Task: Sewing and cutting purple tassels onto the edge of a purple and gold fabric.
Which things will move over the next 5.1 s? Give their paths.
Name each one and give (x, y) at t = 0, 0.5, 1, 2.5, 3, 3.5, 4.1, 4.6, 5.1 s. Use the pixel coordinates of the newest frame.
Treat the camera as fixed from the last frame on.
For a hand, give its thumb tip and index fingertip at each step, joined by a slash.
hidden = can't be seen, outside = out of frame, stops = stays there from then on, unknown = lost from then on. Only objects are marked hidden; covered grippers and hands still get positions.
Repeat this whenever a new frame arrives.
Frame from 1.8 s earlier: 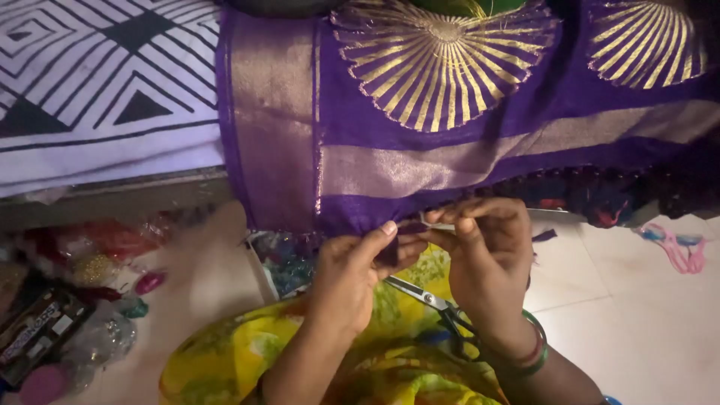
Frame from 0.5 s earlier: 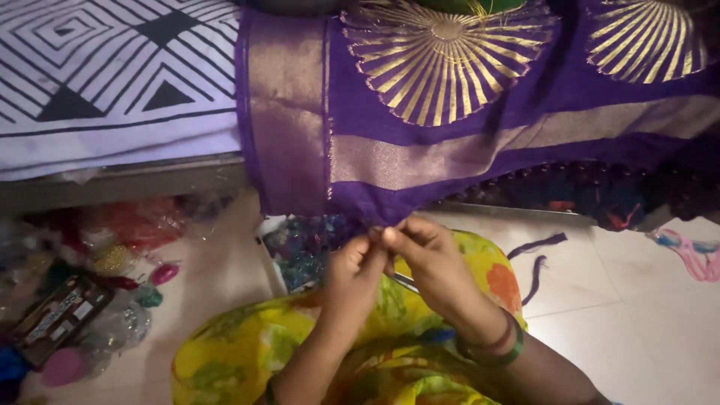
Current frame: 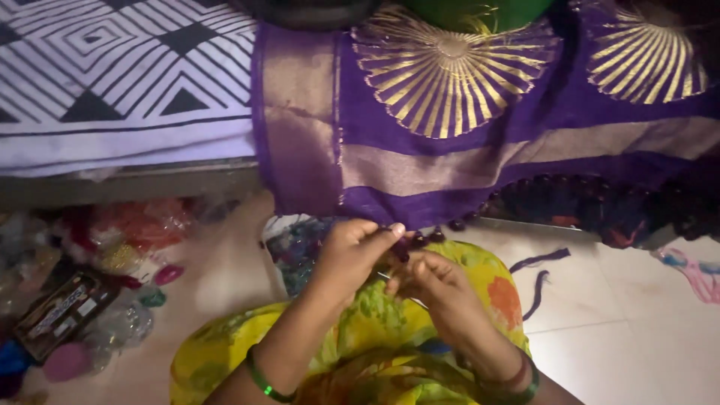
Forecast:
blue plastic comb: (433, 348) (433, 348) (433, 348) (368, 367) (463, 267) (446, 251) (445, 232) (374, 353) (374, 353)
purple thread tassel: (398, 249) (395, 252) (388, 237) (390, 246) (386, 246) (379, 243) (378, 236) (388, 242) (393, 237)
left hand: (399, 228)/(406, 237) (389, 240)/(389, 240) (390, 241)/(401, 249) (397, 226)/(403, 235) (395, 229)/(396, 235) (388, 223)/(392, 232) (388, 222)/(387, 230) (385, 247)/(392, 245) (395, 244)/(401, 237)
right hand: (418, 263)/(398, 270) (398, 291)/(393, 305) (396, 237)/(394, 243) (403, 365)/(385, 351) (464, 276)/(434, 287) (445, 251)/(430, 251) (451, 242)/(435, 232) (412, 294)/(409, 279) (400, 246)/(389, 256)

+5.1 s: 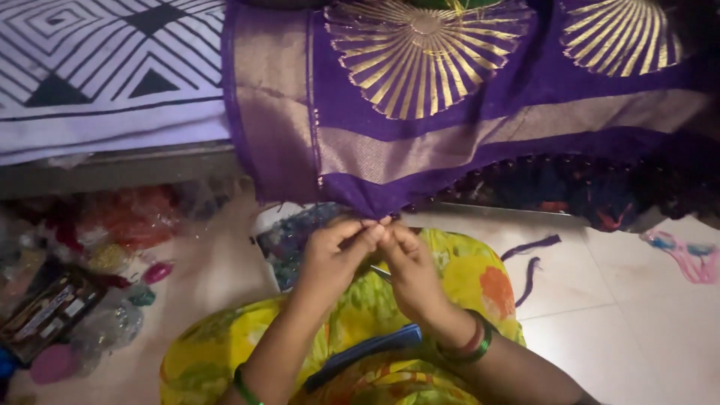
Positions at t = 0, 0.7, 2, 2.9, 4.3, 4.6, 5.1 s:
purple thread tassel: (377, 224) (361, 218) hidden (364, 228) (333, 207) (364, 220) (351, 219)
thin gold thread: hidden (435, 9) (334, 234) (351, 266) (341, 212) (358, 223) (352, 222)
left hand: (377, 230)/(384, 224) (370, 221)/(369, 218) (361, 232)/(373, 226) (357, 217)/(369, 217) (345, 228)/(342, 221) (360, 233)/(363, 226) (353, 231)/(349, 222)
right hand: (384, 234)/(373, 245) (434, 12)/(446, 3) (353, 286)/(329, 243) (366, 286)/(375, 235) (348, 203)/(349, 198) (358, 246)/(350, 217) (365, 234)/(358, 231)

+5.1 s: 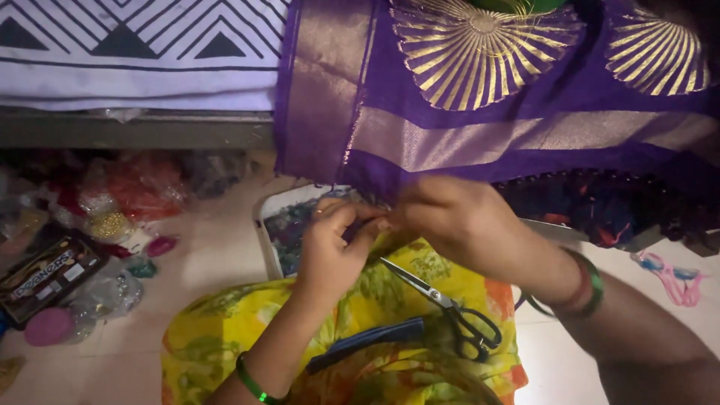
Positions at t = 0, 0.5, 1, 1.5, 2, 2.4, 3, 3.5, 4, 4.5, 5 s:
purple thread tassel: (380, 210) (369, 210) (370, 207) (387, 211) (389, 222) (389, 220) (390, 218) (388, 218) (394, 222) stops
thin gold thread: (386, 213) (374, 209) (376, 207) (397, 216) (392, 221) (390, 223) (390, 222) (398, 222) (397, 225) (396, 229) (397, 233)
left hand: (381, 223)/(378, 213) (373, 225)/(374, 220) (369, 223)/(366, 212) (391, 222)/(389, 216) (394, 237)/(378, 227) (379, 226)/(373, 219) (393, 239)/(390, 234) (389, 235)/(388, 235) (386, 232)/(382, 222) (383, 251)/(385, 249) (393, 246)/(397, 230)
right hand: (404, 225)/(399, 221) (387, 203)/(384, 187) (402, 232)/(378, 221) (407, 204)/(406, 185) (402, 218)/(395, 220) (399, 224)/(397, 226) (401, 221)/(409, 217) (417, 221)/(408, 210) (402, 232)/(392, 217) (415, 219)/(413, 210) (399, 243)/(396, 238)

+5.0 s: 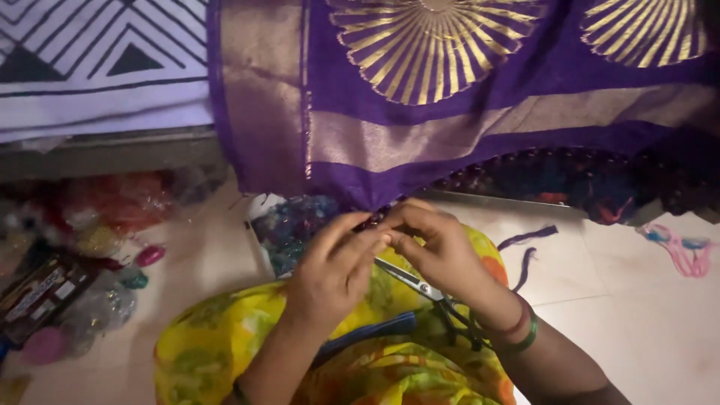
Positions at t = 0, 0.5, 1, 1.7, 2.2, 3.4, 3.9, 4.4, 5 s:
black-handled metal scissors: (434, 295) (434, 295) (434, 295) (434, 295) (434, 295) (434, 295) (440, 295) (483, 314) (447, 275)
purple thread tassel: (376, 220) (381, 214) (381, 214) (375, 222) hidden (377, 215) (377, 215) (368, 202) (358, 221)
thin gold thread: (380, 230) (377, 223) (383, 219) (368, 240) (373, 225) (378, 218) (364, 219) (358, 190) (357, 209)
left hand: (376, 243)/(379, 227) (358, 229)/(355, 226) (349, 215)/(344, 222) (368, 225)/(365, 223) (371, 232)/(365, 222) (361, 235)/(359, 237) (361, 228)/(355, 226) (346, 206)/(345, 208) (345, 218)/(340, 222)
right hand: (384, 239)/(381, 234) (396, 231)/(392, 223) (416, 229)/(397, 219) (396, 218)/(379, 203) (387, 229)/(378, 213) (411, 234)/(414, 233) (460, 355)/(460, 321) (494, 363)/(494, 335) (490, 331)/(490, 320)

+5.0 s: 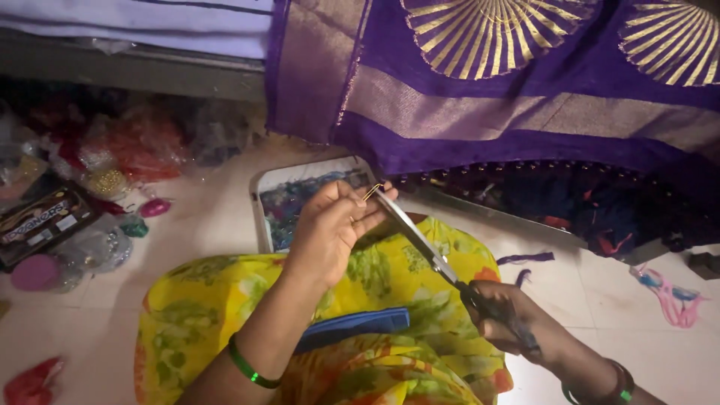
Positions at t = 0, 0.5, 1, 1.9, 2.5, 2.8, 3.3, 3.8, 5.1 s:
black-handled metal scissors: (448, 273) (479, 270) (506, 238) (490, 252) (448, 295) (420, 290) (433, 274) (431, 293) (436, 296)
purple thread tassel: (381, 191) (380, 193) (368, 205) (368, 205) (368, 205) (368, 205) (368, 205) hidden hidden
thin gold thread: (371, 192) (381, 206) (367, 204) (361, 222) (352, 233) (359, 234) (349, 225) (366, 265) (365, 252)
left hand: (358, 200)/(353, 202) (371, 214)/(367, 194) (359, 217)/(365, 217) (352, 237)/(356, 238) (346, 245)/(352, 247) (358, 244)/(364, 246) (346, 239)/(352, 243) (370, 269)/(373, 266) (351, 262)/(352, 257)
right hand: (485, 331)/(484, 323) (488, 326)/(501, 304) (540, 281)/(550, 242) (546, 280)/(549, 267) (466, 361)/(474, 338) (433, 358)/(441, 334) (440, 325)/(453, 318) (432, 293)/(427, 265) (382, 248)/(379, 236)

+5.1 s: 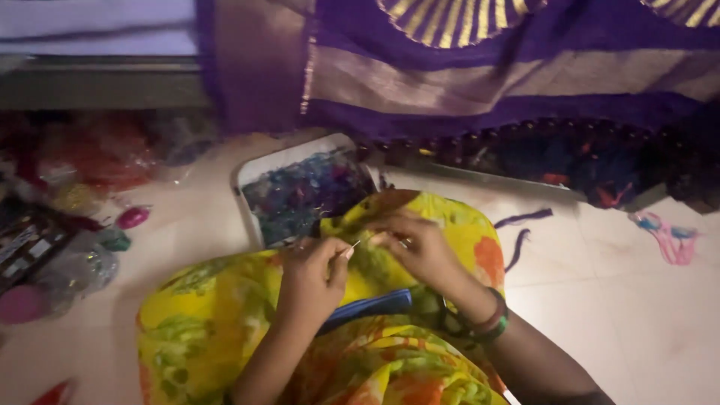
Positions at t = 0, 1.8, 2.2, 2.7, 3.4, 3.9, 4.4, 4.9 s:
blue plastic comb: (362, 308) (362, 308) (362, 308) (362, 308) (362, 308) (362, 308) (342, 317) (339, 315)
purple thread tassel: hidden hidden hidden hidden hidden hidden (362, 210) (343, 235)
right hand: (375, 237)/(371, 224) (503, 350)/(497, 336) (493, 332)/(487, 333) (530, 263)/(524, 256) (362, 175)/(366, 152) (429, 269)/(428, 262) (399, 324)/(386, 306) (372, 318)/(357, 306)

